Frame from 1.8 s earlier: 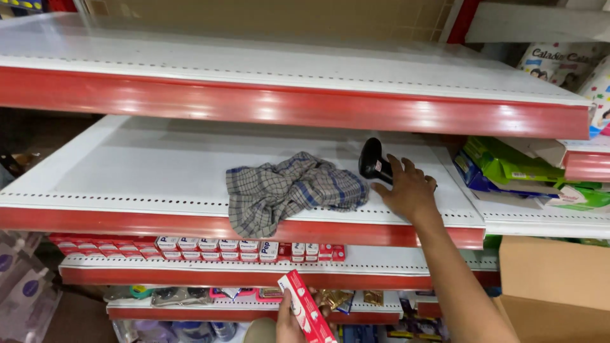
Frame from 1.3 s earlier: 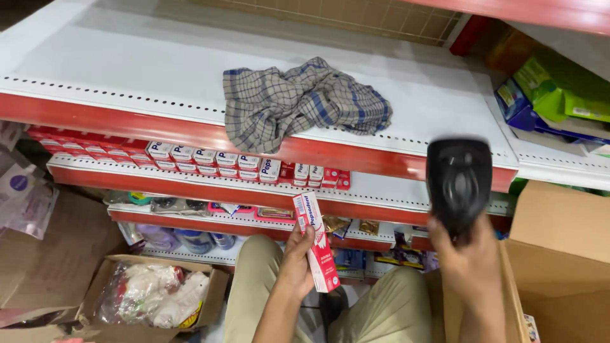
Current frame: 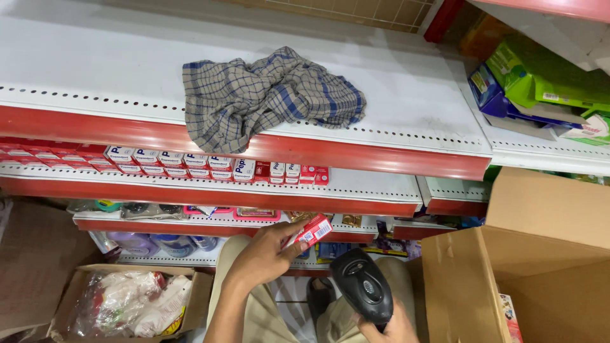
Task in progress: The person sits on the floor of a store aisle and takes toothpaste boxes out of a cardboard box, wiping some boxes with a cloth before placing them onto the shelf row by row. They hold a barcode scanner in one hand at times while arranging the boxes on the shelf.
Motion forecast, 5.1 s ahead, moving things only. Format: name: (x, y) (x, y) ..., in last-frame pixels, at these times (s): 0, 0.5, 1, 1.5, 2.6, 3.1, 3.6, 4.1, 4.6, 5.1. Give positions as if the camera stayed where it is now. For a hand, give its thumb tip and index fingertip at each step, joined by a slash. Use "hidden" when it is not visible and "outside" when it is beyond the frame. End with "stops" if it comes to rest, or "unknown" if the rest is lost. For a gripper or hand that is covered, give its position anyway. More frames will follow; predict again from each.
grey and blue checked cloth: (267, 97) (267, 97) (267, 97) (267, 97) (267, 97) (267, 97) (267, 97) (267, 97) (267, 97) (251, 102)
black barcode scanner: (364, 291) (405, 112) (397, 91) stops
red and white Pepsodent toothpaste box: (307, 234) (310, 228) (321, 211) (335, 197) (311, 174) stops
red and white Pepsodent toothpaste box: hidden hidden hidden hidden hidden (458, 312) (458, 312) (478, 298) (484, 328) (241, 250)
large open cardboard box: (524, 276) (524, 276) (524, 276) (524, 276) (524, 276) outside (565, 262) (603, 267) (504, 278) (504, 278)
left hand: (308, 245)/(311, 215) (316, 218)/(314, 198) (315, 203)/(301, 190) (315, 196)/(313, 182) (319, 204)/(319, 183) (493, 326)/(452, 258) (423, 307)/(405, 254) (473, 307)/(442, 261) (424, 289)/(442, 282) (223, 260)/(242, 220)
right hand: (363, 317)/(361, 292) (404, 142)/(423, 104) (380, 164)/(399, 135) (332, 217)/(345, 194) (348, 227)/(361, 195) outside/(588, 340) (456, 298)/(449, 261) (493, 301)/(488, 277) (511, 309)/(508, 281) (251, 120)/(253, 89)

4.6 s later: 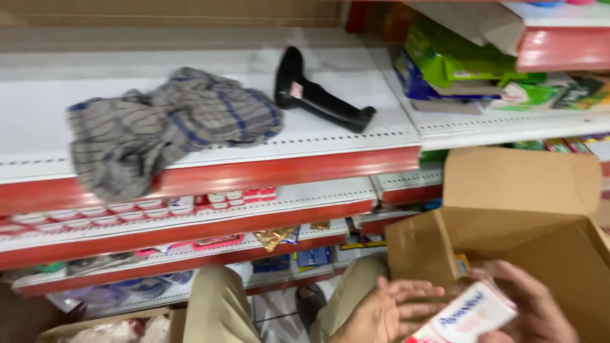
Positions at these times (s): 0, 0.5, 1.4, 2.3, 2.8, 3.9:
grey and blue checked cloth: (172, 127) (193, 136) (258, 223) (260, 288) (261, 249) (281, 260)
red and white Pepsodent toothpaste box: (462, 319) (211, 284) (276, 294) (255, 267) (266, 298) (260, 282)
left hand: (395, 293)/(415, 281) (189, 299)/(208, 254) (257, 277)/(276, 268) (244, 277)/(252, 262) (246, 275)/(263, 266) (262, 294)/(251, 268)
right hand: (481, 296)/(476, 269) (193, 156)/(189, 127) (268, 252)/(265, 225) (269, 296)/(268, 267) (275, 264)/(275, 248) (288, 255)/(288, 226)

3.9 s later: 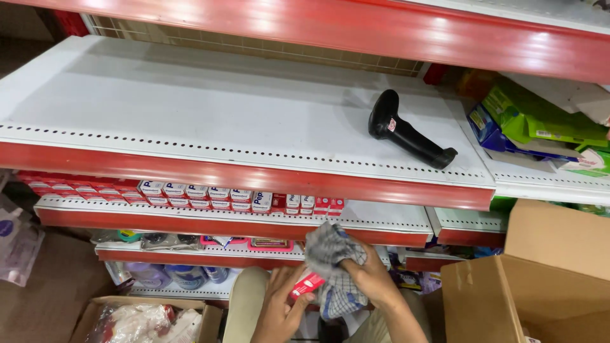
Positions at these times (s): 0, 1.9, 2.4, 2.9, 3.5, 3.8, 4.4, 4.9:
grey and blue checked cloth: (334, 265) (306, 137) stops
black barcode scanner: (406, 133) hidden (390, 331) (391, 323) (421, 152) (382, 127) (381, 133) (381, 133)
red and white Pepsodent toothpaste box: (308, 284) (325, 270) (338, 279) (336, 274) (343, 271) (347, 251) (367, 241) (363, 245)
left hand: (312, 294)/(305, 268) (332, 276)/(323, 256) (342, 286)/(331, 260) (329, 288)/(332, 266) (336, 269)/(340, 259) (339, 251)/(352, 244) (358, 256)/(363, 240) (358, 257)/(367, 249)

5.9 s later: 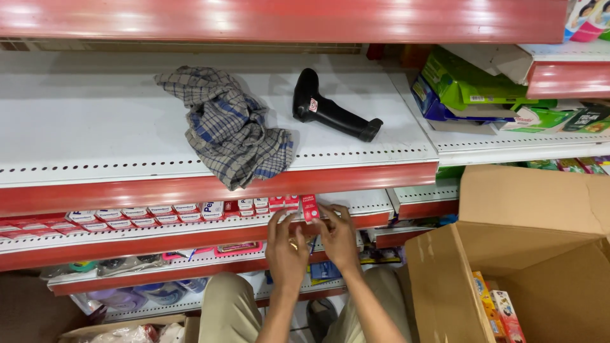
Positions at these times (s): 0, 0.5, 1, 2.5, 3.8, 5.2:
grey and blue checked cloth: (229, 129) (229, 129) (229, 129) (229, 129) (229, 129) (269, 278)
red and white Pepsodent toothpaste box: hidden hidden hidden hidden (511, 287) (265, 231)
large open cardboard box: (519, 272) (519, 272) (519, 272) (562, 263) (558, 272) (468, 296)
left hand: (301, 229)/(292, 212) (284, 209)/(285, 196) (305, 232)/(303, 222) (445, 302)/(422, 254) (486, 290)/(458, 244) (248, 270)/(260, 244)
right hand: (318, 221)/(319, 204) (307, 212)/(313, 193) (335, 257)/(342, 237) (489, 272)/(476, 257) (521, 291)/(509, 270) (275, 311)/(271, 293)

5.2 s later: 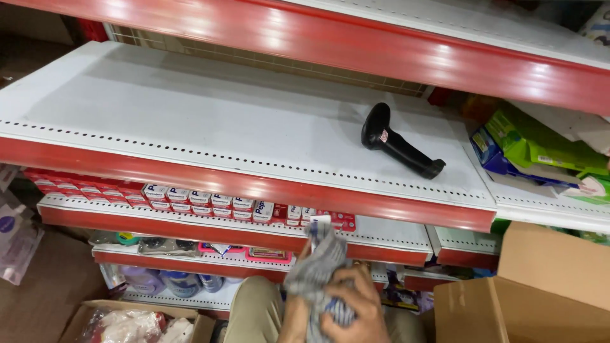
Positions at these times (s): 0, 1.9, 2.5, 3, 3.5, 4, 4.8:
grey and blue checked cloth: (319, 276) (390, 298) (358, 292) (313, 146) (301, 150) stops
black barcode scanner: (396, 144) (396, 144) (396, 144) (396, 144) (397, 140) (455, 252) outside
red and white Pepsodent toothpaste box: (319, 233) (307, 280) (334, 292) (326, 263) (327, 272) (346, 294) (347, 273)
left hand: (299, 265)/(311, 245) (284, 262)/(307, 261) (339, 294)/(338, 275) (306, 260)/(313, 234) (322, 273)/(293, 230) (367, 298)/(356, 290) (341, 275)/(337, 259)
right hand: (324, 307)/(323, 290) outside/(387, 338) (368, 281)/(366, 259) (309, 109)/(321, 100) (376, 151)/(395, 126) (451, 272)/(444, 250) outside/(411, 342)

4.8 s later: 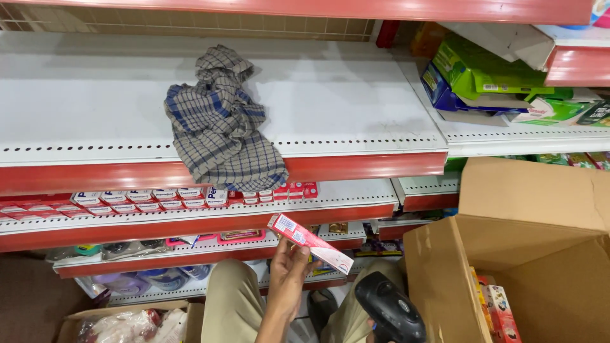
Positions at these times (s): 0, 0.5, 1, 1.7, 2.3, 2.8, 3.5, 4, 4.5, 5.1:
black barcode scanner: (391, 310) (369, 310) (375, 300) (324, 98) (330, 101) stops
red and white Pepsodent toothpaste box: (311, 244) (283, 279) (272, 280) (303, 232) (336, 241) (329, 239) (336, 216) (310, 194) stops
left hand: (304, 248)/(300, 232) (289, 265)/(298, 253) (283, 278)/(292, 272) (288, 216)/(297, 208) (332, 234)/(319, 226) (321, 238)/(319, 223) (316, 225)/(314, 206) (293, 204)/(289, 187) (301, 201)/(299, 191) (300, 204)/(297, 192)
right hand: (390, 333)/(385, 292) (372, 336)/(381, 296) (390, 331)/(388, 285) (319, 119)/(317, 82) (337, 283)/(345, 252) (342, 275)/(352, 257) (333, 243)/(350, 230) (314, 203)/(320, 179) (314, 200)/(316, 191) (316, 213)/(318, 194)

